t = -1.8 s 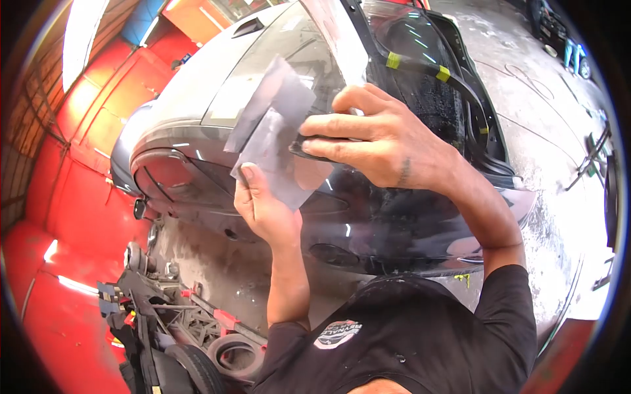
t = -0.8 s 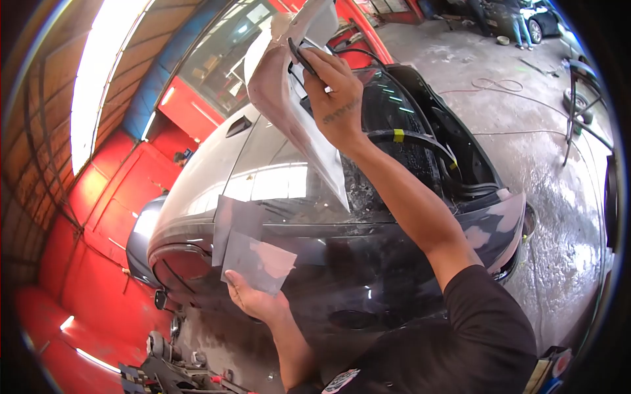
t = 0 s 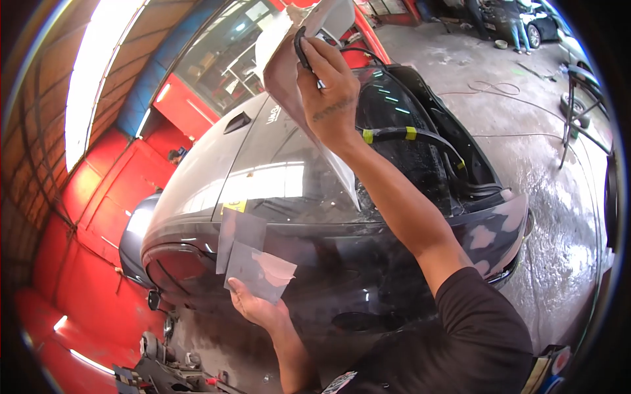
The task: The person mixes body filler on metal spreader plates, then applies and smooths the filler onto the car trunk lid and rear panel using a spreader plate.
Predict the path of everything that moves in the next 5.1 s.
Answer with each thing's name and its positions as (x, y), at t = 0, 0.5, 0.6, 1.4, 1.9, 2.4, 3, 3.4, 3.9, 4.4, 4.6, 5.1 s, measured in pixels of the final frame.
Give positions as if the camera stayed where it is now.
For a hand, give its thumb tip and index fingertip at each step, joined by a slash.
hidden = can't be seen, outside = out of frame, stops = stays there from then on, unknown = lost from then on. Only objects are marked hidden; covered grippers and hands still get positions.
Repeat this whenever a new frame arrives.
metal spreader plate with pink filler: (259, 272) (261, 272) (261, 271) (267, 264) (274, 262) (270, 268) (265, 266) (267, 264) (271, 261) (278, 259) (284, 262) (335, 255)
plain metal spreader plate: (241, 231) (243, 232) (244, 231) (249, 224) (256, 219) (250, 228) (247, 226) (248, 225) (253, 222) (260, 217) (264, 218) (314, 215)
black rubber spreader: (303, 51) (281, 68) (278, 73) (289, 107) (314, 137) (309, 51) (275, 77) (278, 96) (302, 122) (320, 148) (344, 165) (348, 249)
left hand: (229, 279)/(235, 265) (230, 277)/(236, 265) (231, 277)/(237, 263) (237, 272)/(243, 258) (244, 267)/(248, 255) (239, 275)/(245, 266) (235, 272)/(240, 259) (237, 269)/(243, 258) (240, 267)/(247, 255) (246, 266)/(254, 251) (248, 269)/(257, 254) (302, 265)/(312, 242)
right hand: (305, 66)/(303, 44) (297, 82)/(282, 61) (294, 86)/(278, 66) (314, 118)/(291, 106) (341, 143)/(319, 136) (324, 70)/(314, 46) (293, 89)/(276, 71) (299, 107)/(280, 92) (326, 129)/(307, 119) (346, 152)/(325, 145) (366, 168)/(345, 159) (371, 243)/(344, 237)

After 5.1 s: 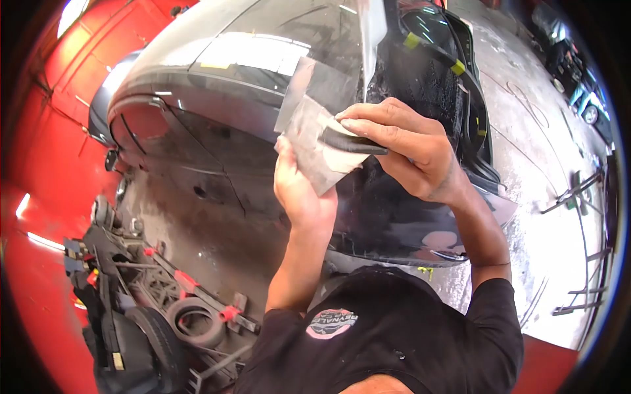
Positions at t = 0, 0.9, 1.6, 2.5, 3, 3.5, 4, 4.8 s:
metal spreader plate with pink filler: (321, 145) (260, 184) (250, 205) (238, 212) (255, 214) (307, 230) (317, 221) (310, 222)
plain metal spreader plate: (315, 89) (242, 139) (235, 163) (224, 173) (243, 173) (315, 181) (323, 171) (316, 170)
black rubber spreader: (351, 143) (269, 181) (266, 181) (265, 228) (280, 196) (345, 203) (377, 226) (384, 248)
left hand: (278, 142)/(300, 120) (227, 183)/(246, 163) (218, 200)/(234, 185) (212, 204)/(228, 190) (223, 208)/(239, 194) (277, 211)/(299, 201) (284, 201)/(311, 190) (281, 201)/(308, 188)
right hand: (380, 149)/(355, 124) (297, 192)/(264, 178) (279, 197)/(271, 189) (276, 243)/(270, 232) (289, 214)/(288, 199) (360, 226)/(357, 213) (385, 247)/(386, 234) (395, 269)/(394, 252)

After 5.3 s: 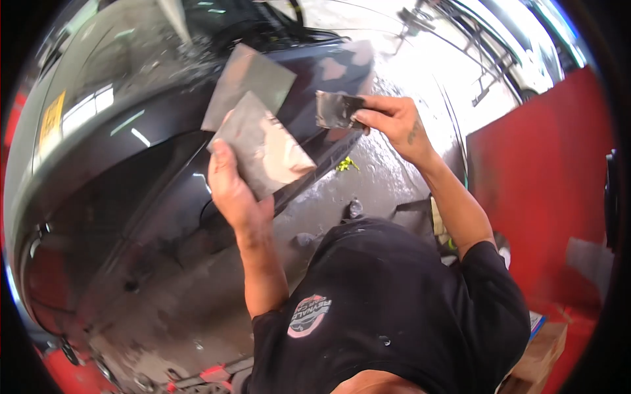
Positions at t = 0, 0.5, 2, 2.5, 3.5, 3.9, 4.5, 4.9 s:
metal spreader plate with pink filler: (260, 146) (387, 129) (459, 130) (448, 102) (413, 47) (414, 44) (399, 55) (356, 39)
plain metal spreader plate: (248, 84) (402, 94) (465, 111) (455, 79) (439, 58) (452, 56) (430, 37) (390, 39)
black rubber spreader: (338, 110) (410, 176) hidden hidden hidden hidden hidden hidden
left hand: (214, 144)/(232, 125) (386, 104)/(381, 105) (456, 110)/(454, 116) (443, 81)/(441, 84) (404, 34)/(401, 37) (408, 33)/(398, 33) (393, 50)/(387, 49) (341, 47)/(344, 41)
right hand: (362, 117)/(350, 108) (411, 181)/(410, 181) (480, 123)/(481, 125) (467, 100)/(460, 96) (448, 78)/(442, 66) (458, 61)/(456, 55) (439, 47)/(431, 35) (410, 56)/(398, 46)

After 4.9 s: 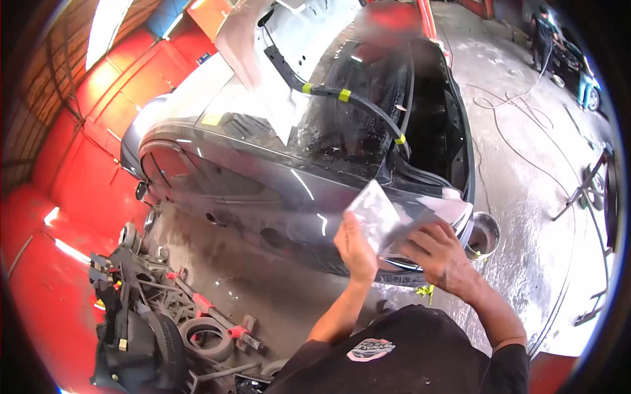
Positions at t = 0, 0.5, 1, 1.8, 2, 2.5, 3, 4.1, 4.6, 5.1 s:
metal spreader plate with pink filler: (373, 216) (362, 208) (374, 193) (331, 205) (365, 196) (348, 193) (376, 194) (377, 198) stops
plain metal spreader plate: (412, 232) (401, 193) (408, 176) (370, 162) (351, 129) (334, 153) (375, 155) (379, 158) stops
left hand: (340, 217)/(360, 211) (343, 201)/(353, 191) (353, 201)/(361, 186) (305, 208)/(308, 187) (337, 195)/(344, 177) (328, 193)/(339, 180) (360, 193)/(370, 183) (363, 198)/(373, 188) stops
right hand: (423, 260)/(405, 245) (407, 225)/(389, 203) (421, 203)/(401, 193) (399, 165)/(375, 155) (360, 131)/(346, 115) (320, 14)/(278, 34) (234, 32)/outside outside/(230, 33) outside/(239, 22) outside/(237, 27)

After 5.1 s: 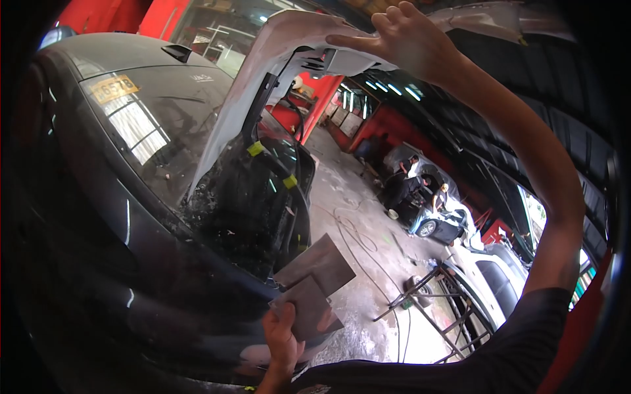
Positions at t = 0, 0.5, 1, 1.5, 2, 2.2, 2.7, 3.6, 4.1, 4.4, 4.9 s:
metal spreader plate with pink filler: (307, 308) (306, 308) (305, 310) (305, 312) (300, 309) (285, 318) (250, 319) (187, 374) (188, 379) (185, 380) (224, 379)
plain metal spreader plate: (317, 266) (317, 265) (314, 266) (313, 268) (310, 267) (288, 268) (238, 255) (155, 312) (153, 310) (145, 311) (180, 310)
left hand: (287, 306)/(294, 294) (287, 305)/(294, 294) (285, 307)/(293, 297) (284, 307)/(291, 299) (281, 309)/(288, 297) (263, 316)/(273, 303) (217, 313)/(231, 297) (155, 376)/(159, 354) (158, 380)/(158, 354) (156, 386)/(153, 359) (195, 390)/(200, 357)
right hand: (385, 32)/(326, 31) (395, 41)/(349, 36) (406, 66)/(366, 55) (409, 54)/(369, 38) (398, 61)/(364, 37) (399, 96)/(374, 70) (308, 306)/(278, 255) (241, 121)/(255, 77) (253, 124)/(258, 83) (231, 172)/(239, 122) (234, 181)/(240, 125)

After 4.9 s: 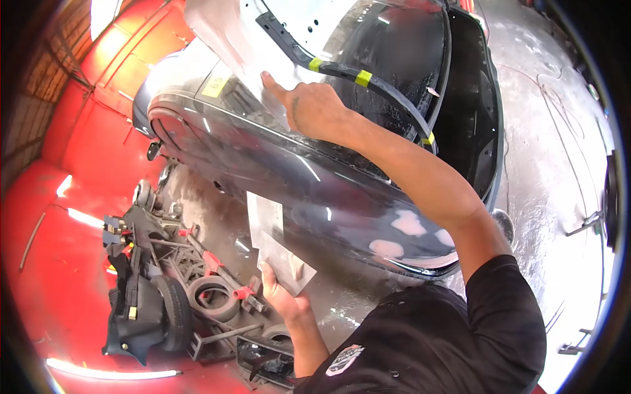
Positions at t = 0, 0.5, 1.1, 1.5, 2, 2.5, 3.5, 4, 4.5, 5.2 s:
metal spreader plate with pink filler: (286, 264) (287, 256) (302, 235) (301, 231) (292, 243) (291, 254) (289, 272) (293, 274) (288, 282) (289, 282)
plain metal spreader plate: (264, 218) (261, 206) (278, 181) (282, 179) (274, 197) (275, 208) (271, 230) (274, 231) (269, 240) (272, 240)
left hand: (261, 266)/(272, 247) (259, 259)/(267, 239) (268, 240)/(278, 219) (272, 231)/(281, 211) (266, 245)/(273, 229) (270, 255)/(273, 239) (267, 274)/(271, 260) (271, 276)/(275, 261) (269, 285)/(271, 270) (269, 285)/(272, 270)
right hand: (292, 114)/(270, 73) (316, 137)/(283, 106) (366, 223)/(314, 217) (363, 214)/(318, 194) (270, 111)/(266, 68) (251, 119)/(271, 68) (254, 100)/(266, 55) (271, 114)/(275, 69) (244, 107)/(263, 63) (255, 124)/(273, 80)

